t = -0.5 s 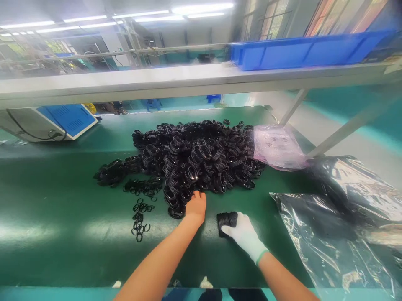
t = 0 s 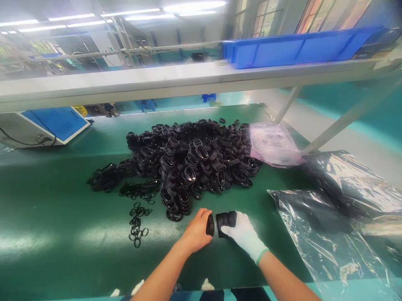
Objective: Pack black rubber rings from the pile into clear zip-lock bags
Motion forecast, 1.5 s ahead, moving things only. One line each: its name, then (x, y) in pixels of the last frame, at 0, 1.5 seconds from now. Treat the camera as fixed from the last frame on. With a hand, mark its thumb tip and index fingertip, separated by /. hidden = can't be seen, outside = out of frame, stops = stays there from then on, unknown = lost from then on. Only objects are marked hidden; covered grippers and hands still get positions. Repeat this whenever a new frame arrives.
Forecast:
left hand: (208, 236)/(212, 211) (217, 241)/(215, 215)
right hand: (226, 228)/(232, 217) (218, 224)/(236, 211)

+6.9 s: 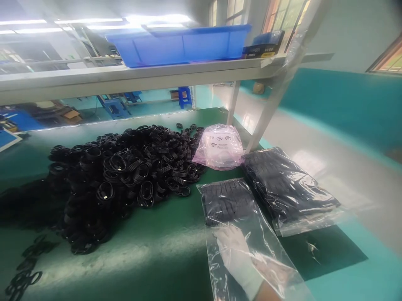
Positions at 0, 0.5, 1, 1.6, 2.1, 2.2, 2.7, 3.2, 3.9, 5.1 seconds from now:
stack of black rubber rings: (221, 217) (216, 215) (215, 214) (215, 210) (217, 209) (217, 208) (219, 206) (219, 207) (216, 210) hidden
clear zip-lock bag of rings: (242, 238) (242, 238) (242, 238) (236, 230) (239, 229) (239, 229) (237, 227) (236, 228) (236, 229) (228, 242)
right hand: (223, 238)/(215, 234) (209, 238)/(209, 230) (212, 234)/(206, 221) (217, 232)/(216, 217) (221, 230)/(222, 213) (221, 231)/(222, 214) (220, 228)/(226, 211) (221, 227)/(225, 214) (212, 237)/(208, 221) outside

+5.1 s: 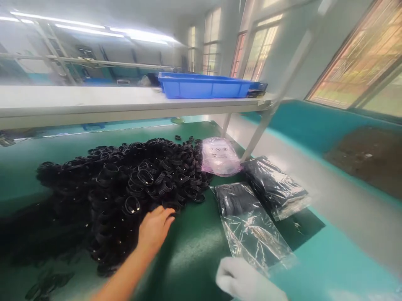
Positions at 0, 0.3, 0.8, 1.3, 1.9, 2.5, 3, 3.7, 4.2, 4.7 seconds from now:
stack of black rubber rings: hidden (183, 253) (189, 248) (183, 257) (183, 257) (193, 250) (184, 255) (190, 256) (191, 258) (192, 255)
left hand: (172, 219)/(174, 216) (185, 247)/(181, 259) (187, 241)/(190, 233) (181, 252)/(187, 248) (166, 240)/(170, 238) (173, 272)/(179, 239) (176, 255)/(185, 244) (168, 269)/(176, 241) (190, 283)/(186, 246) (182, 247)/(182, 233)
right hand: (217, 278)/(212, 281) (183, 270)/(182, 243) (189, 256)/(185, 240) (179, 265)/(178, 253) (184, 257)/(185, 255) (190, 255)/(193, 243) unknown

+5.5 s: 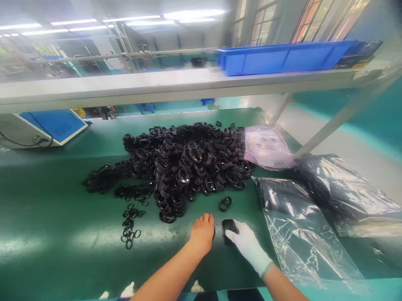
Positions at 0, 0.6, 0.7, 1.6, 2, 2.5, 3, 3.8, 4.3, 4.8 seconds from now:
stack of black rubber rings: (229, 229) (227, 228) (225, 227) (223, 229) (224, 230) (221, 231) (221, 231) (219, 232) stops
small bunch of black rubber rings: hidden hidden hidden hidden hidden (161, 170) (194, 232) hidden hidden hidden
left hand: (208, 245)/(213, 216) (222, 247)/(223, 219) (224, 235)/(222, 214) (216, 237)/(215, 221) (209, 237)/(208, 219) (164, 180)/(165, 175) (183, 229)/(191, 221) (212, 252)/(211, 221) stops
right hand: (230, 231)/(229, 223) (226, 232)/(227, 224) (225, 234)/(228, 223) (225, 233)/(228, 225) (221, 232)/(230, 227) (219, 232)/(228, 225) (220, 231)/(231, 224) (221, 231)/(232, 223) (215, 233)/(237, 217) (217, 228)/(235, 219)

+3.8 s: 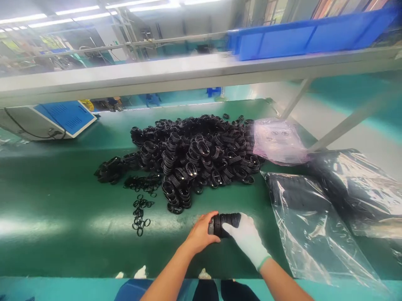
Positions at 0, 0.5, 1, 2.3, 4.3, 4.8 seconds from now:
clear zip-lock bag of rings: (308, 224) (308, 224) (308, 224) (306, 210) (299, 214) (300, 213)
stack of black rubber rings: (225, 224) (225, 222) (224, 221) outside (325, 222) (328, 222)
left hand: (219, 243)/(218, 213) (218, 243)/(217, 214) (217, 240)/(217, 213) (324, 258)/(326, 254) (312, 228)/(302, 212) (317, 225)/(307, 214)
right hand: (228, 223)/(239, 216) (222, 225)/(244, 211) (224, 221)/(242, 212) outside/(371, 294) (336, 230)/(352, 221) (347, 239)/(354, 225)

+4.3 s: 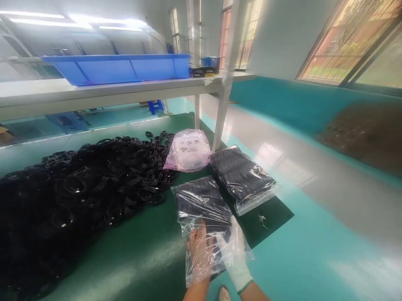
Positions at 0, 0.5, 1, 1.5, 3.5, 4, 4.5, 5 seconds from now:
small bunch of black rubber rings: hidden hidden hidden hidden hidden hidden outside (100, 277)
right hand: (222, 231)/(233, 216) (230, 237)/(234, 219) (230, 243)/(232, 223) (228, 243)/(220, 220) (231, 252)/(217, 235) unknown

